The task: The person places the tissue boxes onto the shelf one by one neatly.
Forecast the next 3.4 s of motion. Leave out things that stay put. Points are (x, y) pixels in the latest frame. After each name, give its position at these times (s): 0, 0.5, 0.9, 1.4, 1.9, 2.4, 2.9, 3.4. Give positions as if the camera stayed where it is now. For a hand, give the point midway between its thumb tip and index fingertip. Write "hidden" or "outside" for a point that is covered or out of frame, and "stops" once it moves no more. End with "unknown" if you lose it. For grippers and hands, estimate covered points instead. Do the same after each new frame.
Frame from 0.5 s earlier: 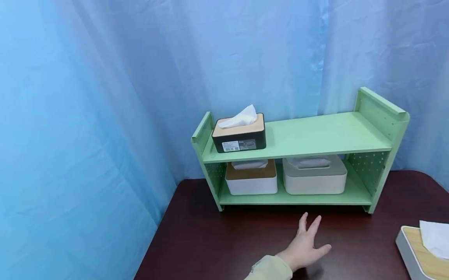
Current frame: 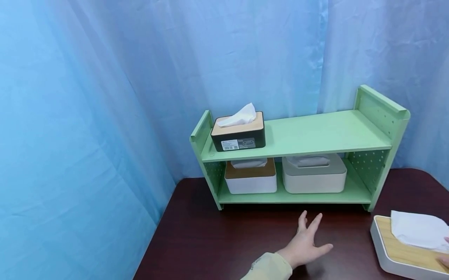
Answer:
white tissue box with light bamboo lid: (399, 244) (378, 238) (352, 236) (325, 234) (312, 234) (310, 232) (311, 225) hidden
left hand: (329, 228) (333, 232) (328, 235) (314, 237) (301, 236) (299, 236) (298, 230) unknown

